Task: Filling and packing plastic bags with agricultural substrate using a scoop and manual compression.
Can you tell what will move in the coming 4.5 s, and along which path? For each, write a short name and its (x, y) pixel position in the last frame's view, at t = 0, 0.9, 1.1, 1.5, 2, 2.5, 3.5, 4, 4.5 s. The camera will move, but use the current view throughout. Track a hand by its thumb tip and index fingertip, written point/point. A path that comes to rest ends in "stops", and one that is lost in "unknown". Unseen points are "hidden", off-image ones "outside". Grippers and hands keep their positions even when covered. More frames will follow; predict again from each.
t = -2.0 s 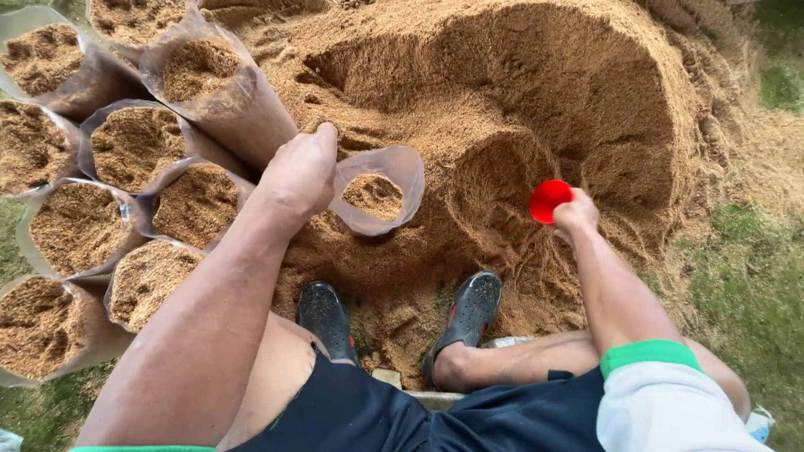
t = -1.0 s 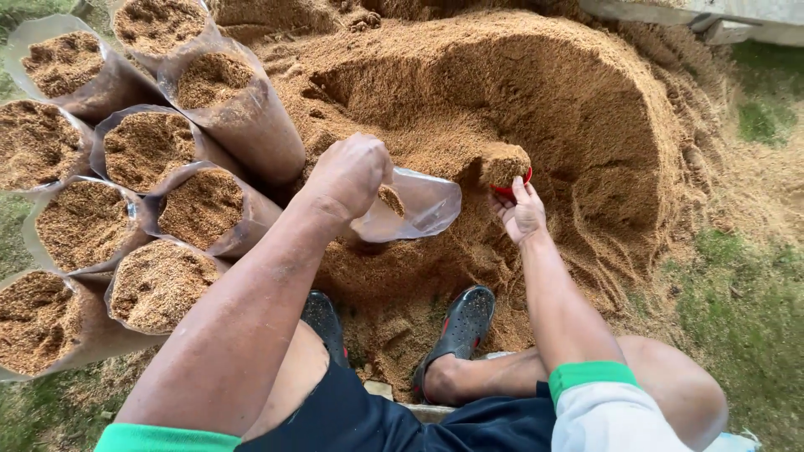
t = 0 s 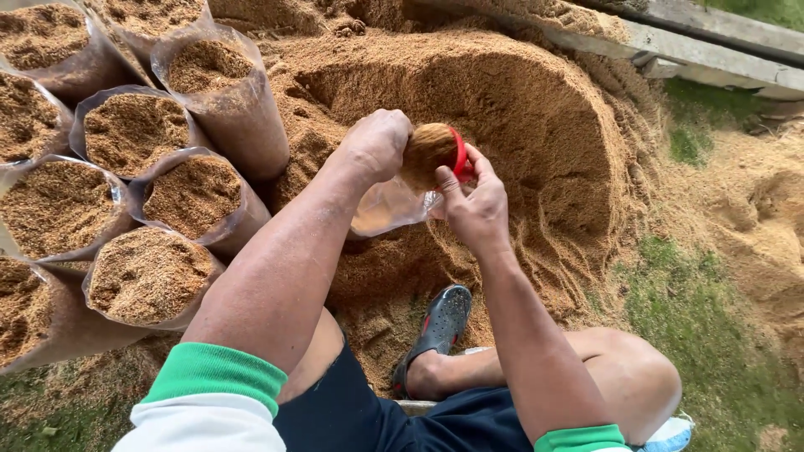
red plastic funnel scoop: (452, 153) (517, 175) (530, 189) (499, 169) (485, 162) (443, 140) (487, 233) (484, 252) (484, 252)
clear plastic bag of substrate: (393, 205) (390, 184) (386, 174) (396, 174) (402, 186) (391, 199) (375, 196) stops
left hand: (391, 153)/(404, 158) (364, 159)/(384, 157) (374, 148)/(392, 156) (371, 142)/(390, 143) (382, 153)/(397, 151) (389, 157)/(406, 154) (340, 166)/(335, 130) (348, 165)/(350, 171) (355, 190)/(347, 175)
right hand: (447, 164)/(460, 147) (516, 174)/(540, 173) (520, 186)/(547, 190) (490, 169)/(506, 165) (502, 160)/(494, 162) (436, 156)/(459, 136) (502, 225)/(502, 238) (376, 212)/(365, 213) (420, 176)/(372, 204)

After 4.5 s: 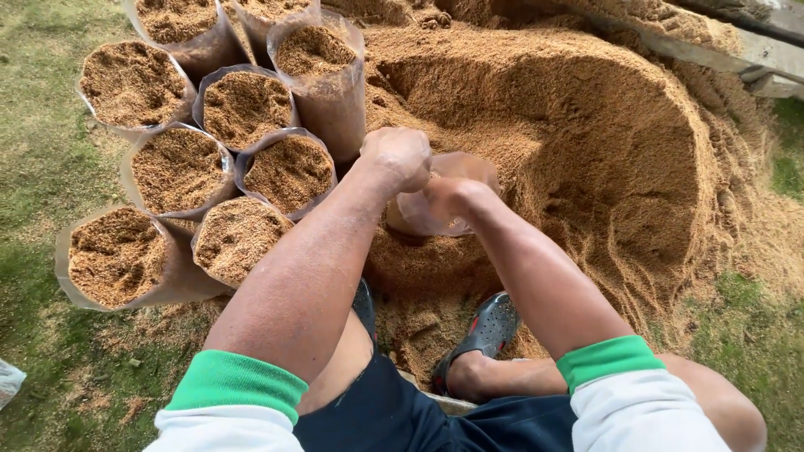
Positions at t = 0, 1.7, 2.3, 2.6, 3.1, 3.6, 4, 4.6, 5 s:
clear plastic bag of substrate: (435, 196) (433, 199) (454, 209) (446, 192) (446, 190) (439, 195) (441, 199) (444, 187) (457, 186)
left hand: (419, 183)/(412, 167) (419, 160)/(417, 162) (464, 184)/(461, 186) (444, 200)/(439, 212) (461, 208)/(463, 205) (400, 201)/(422, 186) (452, 203)/(443, 218) (444, 196)/(453, 190) (453, 169)/(450, 184)
right hand: (489, 176)/(435, 198) (463, 213)/(472, 222) (490, 199)/(477, 201) (490, 194)/(477, 200) (484, 193)/(481, 202) (474, 199)/(464, 208) (474, 201)/(465, 210) (487, 189)/(470, 198) (504, 186)/(479, 192)

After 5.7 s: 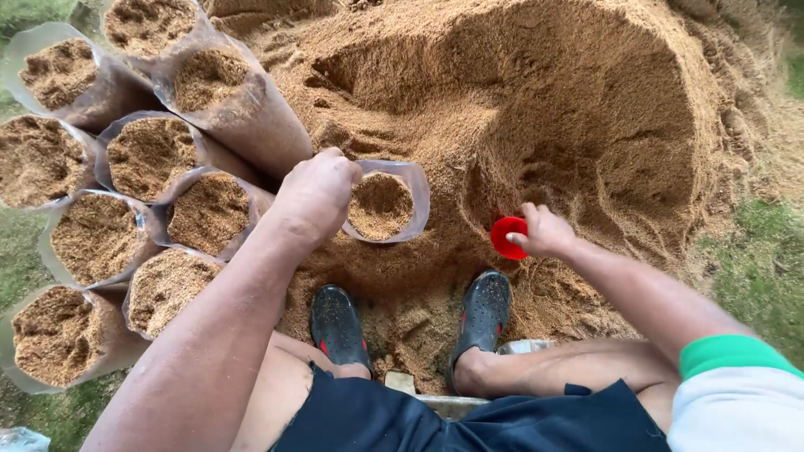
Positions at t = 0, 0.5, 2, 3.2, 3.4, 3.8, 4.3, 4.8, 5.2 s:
red plastic funnel scoop: (510, 237) (542, 212) (438, 168) (494, 166) (493, 167) (513, 143) (418, 171) (524, 126) (487, 126)
clear plastic bag of substrate: (383, 202) (388, 198) (401, 208) (398, 194) (414, 194) (427, 187) (389, 204) (381, 197) (381, 193)
left hand: (331, 184)/(359, 185) (336, 183)/(371, 183) (393, 178)/(408, 166) (369, 175)/(395, 166) (386, 169)/(409, 157) (408, 156)/(426, 159) (387, 168)/(405, 149) (355, 168)/(383, 149) (352, 171)/(382, 149)
right hand: (508, 241)/(525, 214) (547, 219)/(554, 205) (428, 187)/(473, 150) (484, 170)/(506, 158) (492, 168)/(495, 163) (521, 153)/(519, 150) (426, 199)/(435, 148) (517, 134)/(551, 115) (494, 143)/(496, 109)

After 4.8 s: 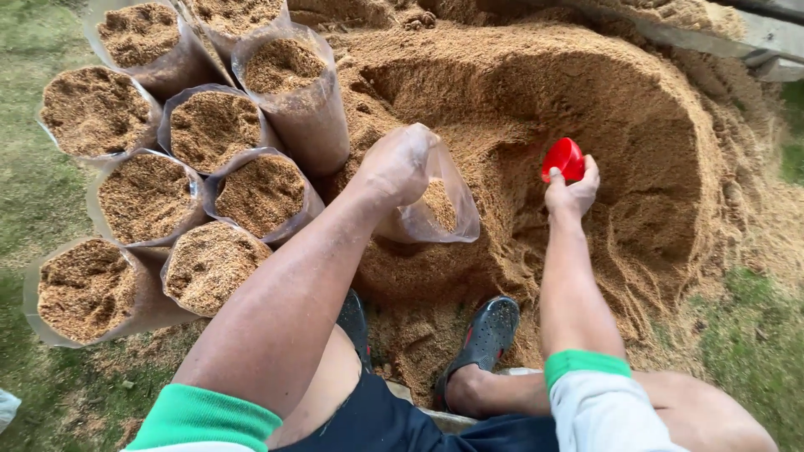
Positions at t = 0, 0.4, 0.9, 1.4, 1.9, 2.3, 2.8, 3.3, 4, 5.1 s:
red plastic funnel scoop: (563, 162) (527, 155) (546, 175) (508, 165) (540, 169) (533, 248) (542, 247) stops
clear plastic bag of substrate: (432, 201) (437, 196) (450, 202) (446, 212) (425, 204) (428, 214) (423, 223) (424, 217) (428, 215) (422, 224)
left hand: (415, 168)/(444, 156) (415, 171)/(446, 155) (438, 168)/(461, 156) (453, 165)/(472, 166) (409, 177)/(433, 164) (395, 178)/(397, 134) (404, 185)/(407, 177) (402, 196)/(398, 196) (409, 185)/(405, 185) (449, 234)/(448, 232)
right hand: (553, 168)/(589, 156) (529, 173)/(538, 141) (545, 182)/(544, 179) (504, 184)/(526, 158) (516, 200)/(562, 168) (548, 241)/(553, 249) (417, 205)/(401, 196) (423, 200)/(408, 203) (404, 204)/(402, 219) (481, 227)/(474, 232)

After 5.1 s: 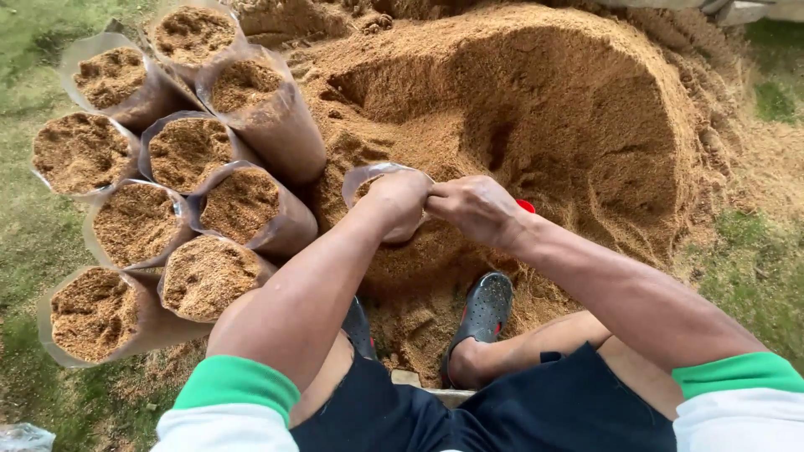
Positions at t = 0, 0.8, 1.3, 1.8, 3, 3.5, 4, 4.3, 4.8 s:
left hand: (415, 209)/(416, 208) (384, 187)/(393, 180) (407, 226)/(395, 225) (429, 218)/(424, 220) (394, 162)/(371, 145) (364, 167)/(358, 180) (339, 197)/(320, 196) (363, 196)/(352, 201) (348, 204)/(340, 217)
right hand: (438, 196)/(433, 202) (432, 203)/(434, 210) (432, 204)/(436, 213) (440, 199)/(444, 214) (401, 246)/(413, 235) (372, 282)/(385, 214) (387, 221)/(386, 219) (366, 220)/(356, 225) (427, 213)/(417, 230)

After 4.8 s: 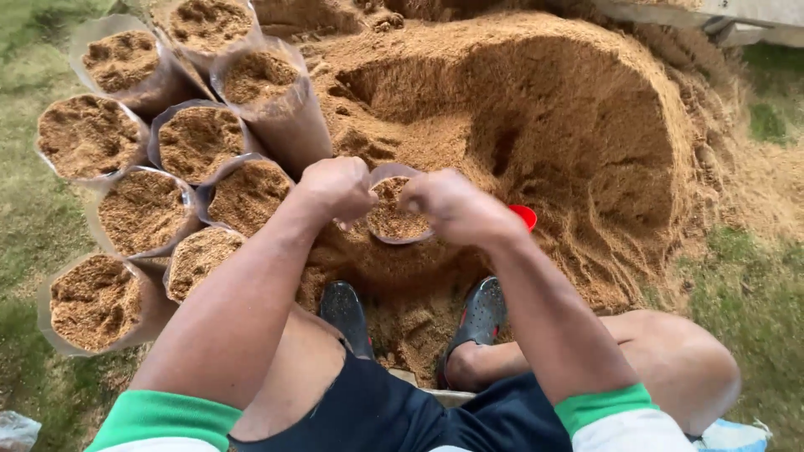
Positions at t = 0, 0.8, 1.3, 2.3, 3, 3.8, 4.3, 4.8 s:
red plastic funnel scoop: (523, 217) (520, 221) (488, 186) (450, 157) (531, 160) (484, 154) (470, 143) (474, 139)
clear plastic bag of substrate: (397, 205) (411, 200) (423, 195) (408, 194) (409, 186) (412, 185) (417, 191) (404, 190)
left hand: (360, 204)/(351, 217) (373, 187)/(364, 187) (384, 174)/(377, 179) (406, 146)/(401, 154) (380, 152)/(372, 161) (381, 156)/(378, 160) (397, 151)/(392, 158) (385, 153)/(375, 158)
right hand: (440, 216)/(430, 232) (527, 228)/(531, 223) (474, 190)/(490, 182) (440, 174)/(481, 138) (517, 167)/(552, 152) (483, 163)/(485, 159) (468, 160)/(480, 137) (464, 167)/(494, 122)

